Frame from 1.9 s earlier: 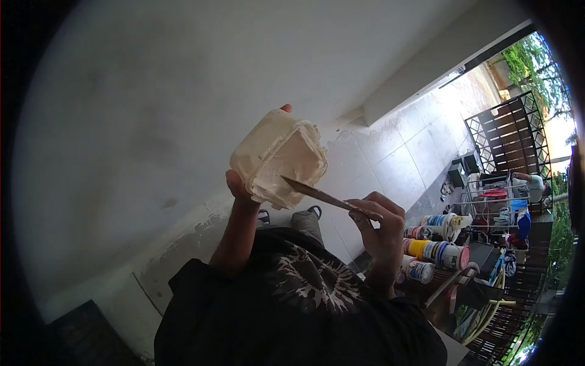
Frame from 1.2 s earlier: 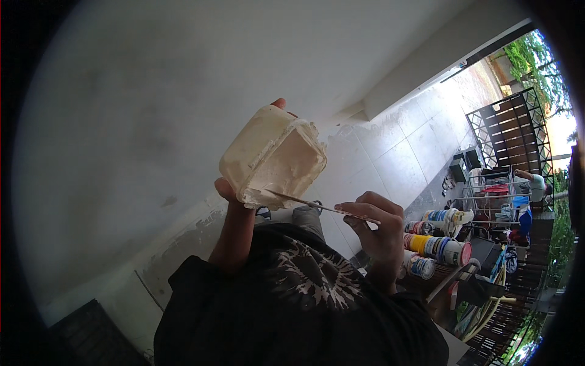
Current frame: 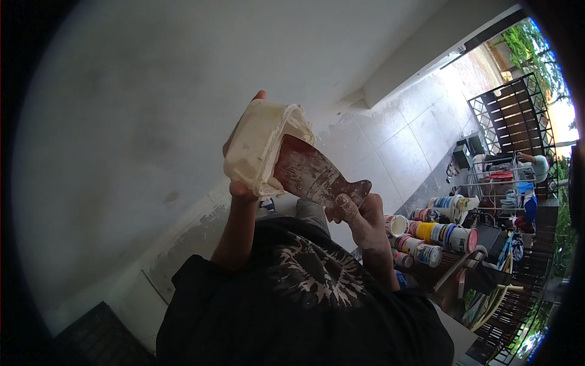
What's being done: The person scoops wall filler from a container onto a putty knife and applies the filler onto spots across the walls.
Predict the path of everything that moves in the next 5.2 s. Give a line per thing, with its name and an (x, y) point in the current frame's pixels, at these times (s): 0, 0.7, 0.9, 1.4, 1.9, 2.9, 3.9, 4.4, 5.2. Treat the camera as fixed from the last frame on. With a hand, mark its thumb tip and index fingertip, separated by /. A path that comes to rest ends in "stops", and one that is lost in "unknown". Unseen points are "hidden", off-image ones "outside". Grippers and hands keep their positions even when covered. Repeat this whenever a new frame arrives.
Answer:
cream plastic filler container: (264, 146) (289, 147) (293, 148) (284, 144) (288, 151) (299, 175) (300, 181) (290, 154) (284, 146)
red putty knife: (318, 176) (327, 174) (329, 176) (322, 169) (323, 162) (324, 157) (331, 173) (343, 160) (318, 199)
left hand: (226, 189)/(247, 100) (287, 180)/(276, 112) (297, 179)/(282, 110) (273, 162)/(271, 112) (244, 128)/(291, 116) (270, 120)/(306, 130) (282, 127)/(312, 145) (246, 125)/(291, 115) (228, 139)/(266, 116)
right hand: (340, 198)/(331, 212) (351, 186)/(351, 203) (352, 185)/(347, 192) (342, 186)/(330, 188) (352, 172)/(346, 189) (348, 159)/(342, 171) (342, 188)/(342, 177) (360, 181)/(357, 180) (346, 223)/(336, 203)

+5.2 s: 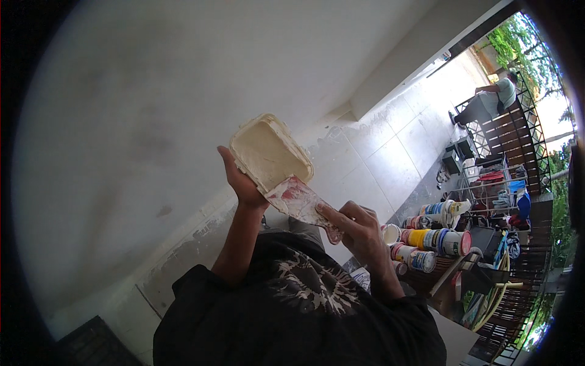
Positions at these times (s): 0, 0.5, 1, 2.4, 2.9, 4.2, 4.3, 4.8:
cream plastic filler container: (271, 156) (274, 162) (271, 162) (288, 168) (286, 167) (286, 159) (287, 158) (271, 150)
red putty knife: (304, 205) (333, 189) (317, 198) (341, 167) (333, 180) (321, 175) (323, 171) (337, 138)
left hand: (218, 149)/(254, 127) (223, 152)/(260, 132) (220, 151)/(262, 131) (246, 137)/(291, 136) (248, 140)/(289, 135) (265, 155)/(279, 130) (268, 155)/(280, 129) (228, 140)/(259, 124)
right hand: (333, 227)/(321, 207) (352, 206)/(346, 190) (345, 221)/(334, 204) (363, 177)/(360, 173) (353, 191)/(352, 191) (347, 186)/(342, 198) (348, 184)/(345, 192) (353, 168)/(347, 171)

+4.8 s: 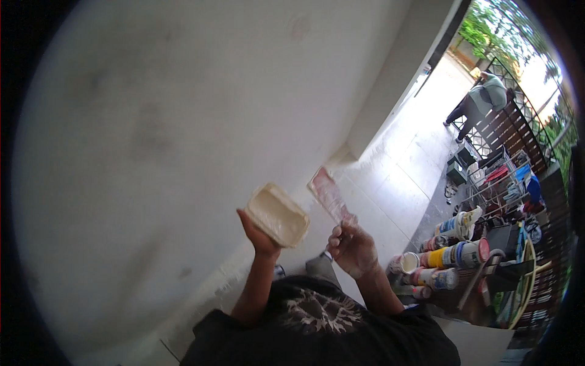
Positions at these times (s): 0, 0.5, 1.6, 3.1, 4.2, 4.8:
cream plastic filler container: (277, 215) (246, 229) (302, 178) (301, 182) (279, 189) (267, 191)
red putty knife: (331, 199) (328, 154) (345, 173) (341, 143) (310, 162) (299, 145)
left hand: (237, 212)/(262, 193) (209, 233)/(227, 208) (273, 197)/(279, 168) (267, 211)/(275, 175) (259, 217)/(257, 185) (236, 219)/(243, 188)
right hand: (350, 222)/(344, 226) (354, 165)/(344, 167) (371, 184)/(364, 166) (358, 134)/(347, 132) (329, 145)/(330, 159) (325, 148)/(319, 153)

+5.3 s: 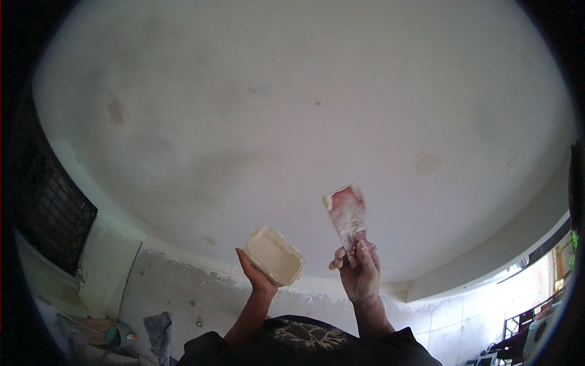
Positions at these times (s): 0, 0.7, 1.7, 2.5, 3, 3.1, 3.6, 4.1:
cream plastic filler container: (273, 256) (185, 246) (168, 240) (167, 243) (167, 239) stops
red putty knife: (348, 219) (361, 164) (390, 171) (392, 136) (385, 131) (393, 135) (394, 136) (363, 111)
left hand: (234, 252)/(257, 238) (158, 236)/(179, 227) (141, 225)/(164, 219) (141, 231)/(160, 221) (140, 227)/(160, 219) stops
right hand: (362, 246)/(347, 244) (340, 175)/(356, 169) (376, 189)/(373, 189) (385, 152)/(381, 165) (377, 148)/(376, 161) (383, 150)/(383, 163) (386, 152)/(386, 160) (347, 126)/(353, 131)

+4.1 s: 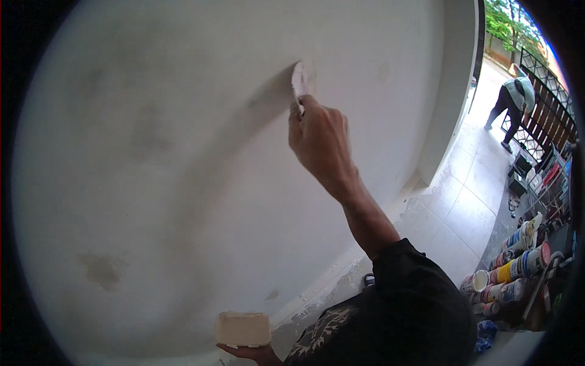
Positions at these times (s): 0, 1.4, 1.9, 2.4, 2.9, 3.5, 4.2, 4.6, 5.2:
cream plastic filler container: (243, 329) (238, 335) (228, 335) (231, 324) (234, 331) (236, 331) stops
red putty knife: (300, 87) (314, 104) (266, 117) (282, 128) (279, 132) (295, 128) (257, 119) (252, 112) (270, 125)
left hand: (218, 344)/(222, 321) (213, 351)/(215, 329) (205, 349)/(207, 329) (204, 338)/(210, 317) (209, 347)/(212, 326) unknown
right hand: (299, 106)/(304, 107) (312, 134)/(310, 120) (280, 145)/(273, 115) (306, 156)/(292, 125) (305, 151)/(287, 126) (321, 149)/(302, 126) (264, 145)/(262, 129) (286, 134)/(265, 112) (303, 147)/(276, 127)

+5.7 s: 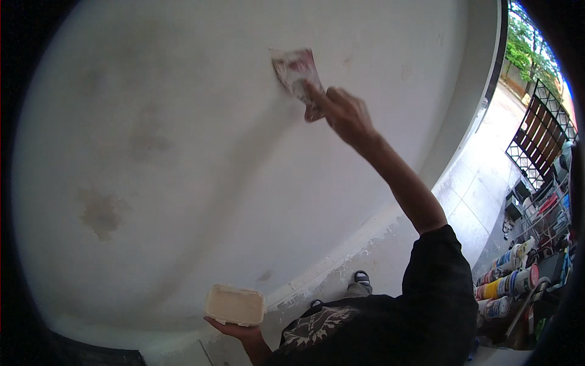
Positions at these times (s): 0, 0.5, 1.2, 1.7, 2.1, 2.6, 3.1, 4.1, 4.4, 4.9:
red putty knife: (300, 80) (342, 106) (337, 72) (350, 69) (324, 81) (319, 102) (307, 101) (317, 55) (308, 92) (308, 96)
right hand: (327, 108)/(310, 83) (354, 115)/(357, 115) (352, 75)/(351, 84) (356, 85)/(356, 74) (335, 99)/(331, 86) (336, 117)/(325, 101) (331, 120)/(315, 105) (335, 76)/(325, 60) (328, 110)/(314, 95) (320, 122)/(312, 104)

